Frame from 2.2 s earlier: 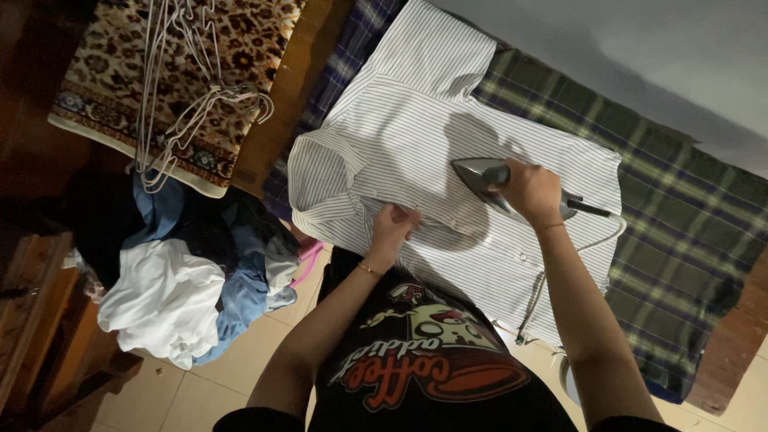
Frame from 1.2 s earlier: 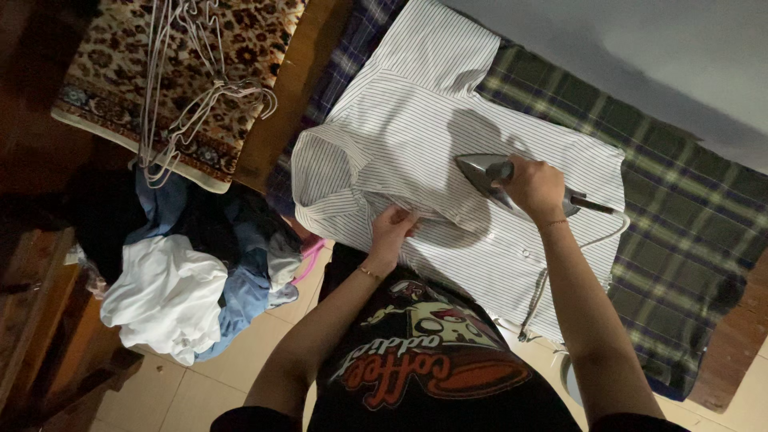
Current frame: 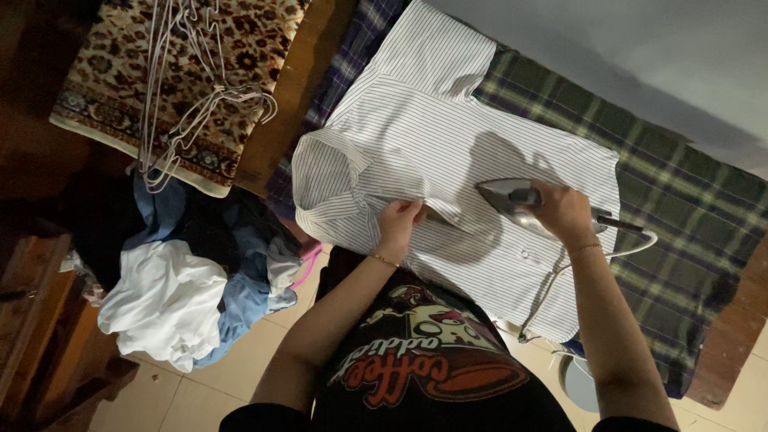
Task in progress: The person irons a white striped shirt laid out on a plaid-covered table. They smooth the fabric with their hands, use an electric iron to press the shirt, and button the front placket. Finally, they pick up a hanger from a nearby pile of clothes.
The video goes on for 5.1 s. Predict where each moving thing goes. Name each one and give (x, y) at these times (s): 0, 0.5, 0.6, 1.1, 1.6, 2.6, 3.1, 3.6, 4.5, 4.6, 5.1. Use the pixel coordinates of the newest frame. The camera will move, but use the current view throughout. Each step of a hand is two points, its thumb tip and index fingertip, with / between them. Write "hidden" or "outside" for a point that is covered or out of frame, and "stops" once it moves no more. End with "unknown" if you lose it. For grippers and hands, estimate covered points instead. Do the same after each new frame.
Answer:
electric iron: (540, 209) (542, 209) (543, 207) (543, 207) (543, 207) (534, 203) (431, 173) (383, 141) (380, 138) (381, 126) (381, 111)
white striped shirt: (444, 175) (444, 182) (444, 183) (446, 183) (451, 186) (458, 185) (453, 180) (450, 174) (454, 175) (454, 177) (459, 181)
left hand: (421, 198)/(421, 207) (422, 198)/(421, 204) (422, 198)/(421, 202) (419, 199)/(417, 202) (419, 202)/(418, 203) (370, 186)/(365, 184) (338, 173)/(336, 174) (336, 143)/(322, 154) (341, 144)/(334, 151) (345, 148)/(337, 155) (339, 157)/(335, 163)
right hand: (518, 201)/(530, 198) (510, 198)/(529, 172) (479, 201)/(484, 181) (431, 200)/(430, 195) (429, 203)/(429, 200) (521, 203)/(544, 193) (422, 177)/(427, 162) (370, 148)/(383, 136) (374, 149)/(384, 124) (386, 126)/(382, 106) (379, 111)/(383, 99)

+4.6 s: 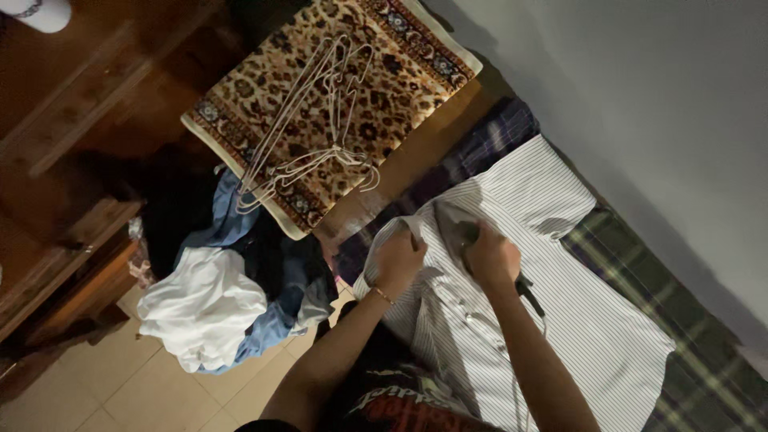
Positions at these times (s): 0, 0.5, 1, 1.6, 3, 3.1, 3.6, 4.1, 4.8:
electric iron: (473, 245) (478, 230) (504, 303) (508, 310) (582, 374) (606, 383) (616, 424) outside outside
white striped shirt: (503, 290) (503, 290) (498, 285) (497, 291) (513, 316) stops
left hand: (424, 242)/(412, 243) (409, 239)/(402, 241) (406, 224)/(397, 220) (401, 253)/(401, 248) (480, 356)/(487, 337) (488, 364)/(494, 346) (507, 386)/(515, 369) (535, 413)/(543, 399) outside
right hand: (474, 242)/(478, 220) (473, 224)/(480, 214) (486, 302)/(496, 282) (490, 310)/(498, 296) (575, 377)/(567, 366) (591, 383)/(592, 370) (595, 414)/(583, 407) outside/(646, 420) outside

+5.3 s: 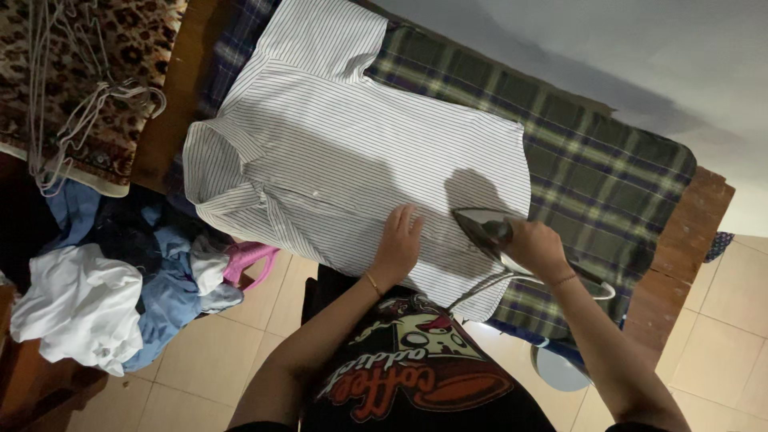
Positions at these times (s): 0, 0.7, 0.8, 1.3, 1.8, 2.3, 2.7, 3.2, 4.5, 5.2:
electric iron: (504, 240) (492, 152) (483, 142) (367, 104) (263, 80) (300, 130) (421, 172) (563, 223) (584, 213) (584, 213)
white striped shirt: (352, 163) (352, 163) (352, 163) (352, 163) (352, 163) (352, 163) (352, 163) (352, 163) (360, 148) (358, 153)
left hand: (417, 231)/(420, 215) (382, 191)/(379, 172) (368, 181)/(365, 162) (286, 133)/(280, 114) (211, 101)/(203, 84) (231, 132)/(218, 111) (300, 176)/(293, 157) (347, 217)/(339, 195) (288, 196)/(284, 206) (292, 213)/(286, 221)
right hand: (492, 238)/(506, 237) (484, 144)/(505, 134) (473, 137)/(492, 126) (360, 98)/(374, 89) (244, 77)/(267, 70) (289, 131)/(298, 124) (410, 168)/(427, 161) (554, 210)/(581, 211) (273, 164)/(273, 162) (293, 160)/(296, 159)

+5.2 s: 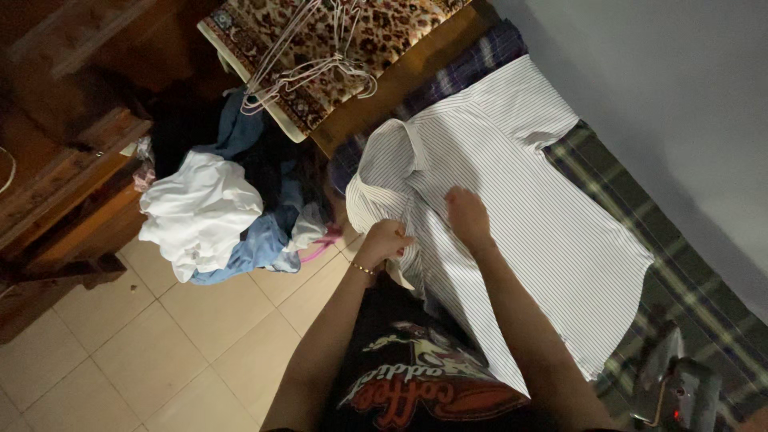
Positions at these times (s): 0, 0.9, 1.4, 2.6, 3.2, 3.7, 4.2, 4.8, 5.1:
white striped shirt: (488, 218) (487, 225) (490, 222) (493, 226) (500, 230) (494, 223) stops
left hand: (412, 240)/(401, 242) (435, 261)/(429, 263) (444, 237)/(439, 240) (450, 235)/(447, 240) (458, 237)/(453, 236) (458, 235)/(452, 237) (460, 236)/(453, 235) (452, 233)/(449, 238) (447, 265)/(439, 261)
right hand: (448, 199)/(449, 199) (451, 225)/(454, 225) (451, 231)/(455, 228) (454, 234)/(459, 231) (463, 229)/(461, 226) (455, 233)/(458, 230) (459, 224)/(461, 222) (465, 229)/(466, 222) (491, 246)/(490, 241)

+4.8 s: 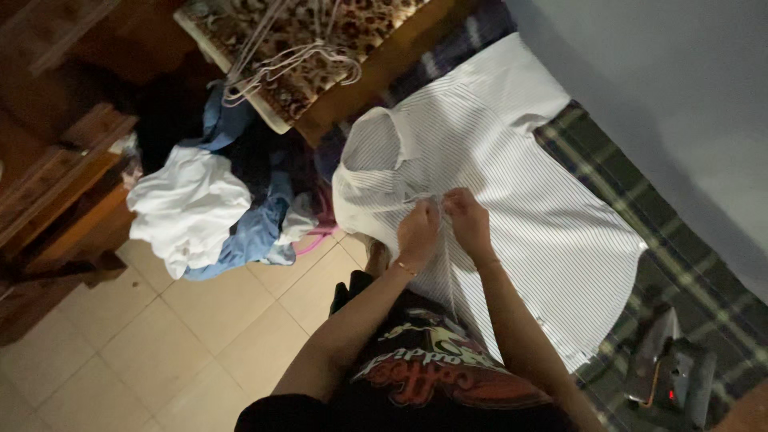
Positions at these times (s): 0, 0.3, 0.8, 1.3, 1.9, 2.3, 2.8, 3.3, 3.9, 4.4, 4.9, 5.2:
white striped shirt: (480, 198) (482, 196) (481, 209) (482, 218) (490, 221) (486, 217) stops
left hand: (436, 209)/(434, 215) (432, 242)/(425, 238) (430, 264)/(422, 262) (459, 260)/(452, 258) (468, 243)/(458, 247) (471, 245)/(465, 247) (461, 241)/(462, 236) (466, 246)/(463, 244) (477, 246)/(466, 245) (475, 247)/(465, 243) (475, 251)/(464, 245) (471, 244)/(464, 242)
right hand: (449, 204)/(450, 198) (476, 220)/(476, 216) (458, 235)/(461, 233) (458, 242)/(462, 240) (476, 245)/(480, 240) (474, 242)/(473, 235) (472, 240)/(474, 234) (472, 240)/(471, 239) (473, 237)/(474, 233) stops

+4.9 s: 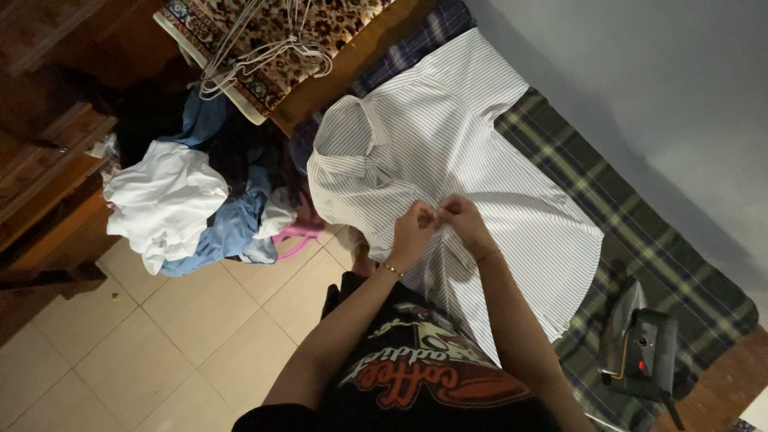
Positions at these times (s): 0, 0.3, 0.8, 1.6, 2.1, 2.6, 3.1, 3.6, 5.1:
white striped shirt: (450, 188) (450, 187) (454, 191) (458, 205) (456, 207) (459, 206) (458, 206) (454, 200) (457, 197)
left hand: (441, 220)/(431, 215) (437, 213)/(431, 213) (422, 250)/(414, 243) (447, 256)/(440, 253) (458, 253)/(448, 252) (451, 253)/(451, 252) (459, 252)/(454, 252) (460, 251)/(454, 249) (446, 243)/(442, 239)
right hand: (439, 210)/(441, 210) (439, 209)/(441, 206) (449, 233)/(449, 230) (455, 248)/(455, 246) (459, 251)/(464, 244) (464, 250)/(464, 244) (456, 247)/(457, 244) (460, 239)/(460, 236) (467, 246)/(466, 236)

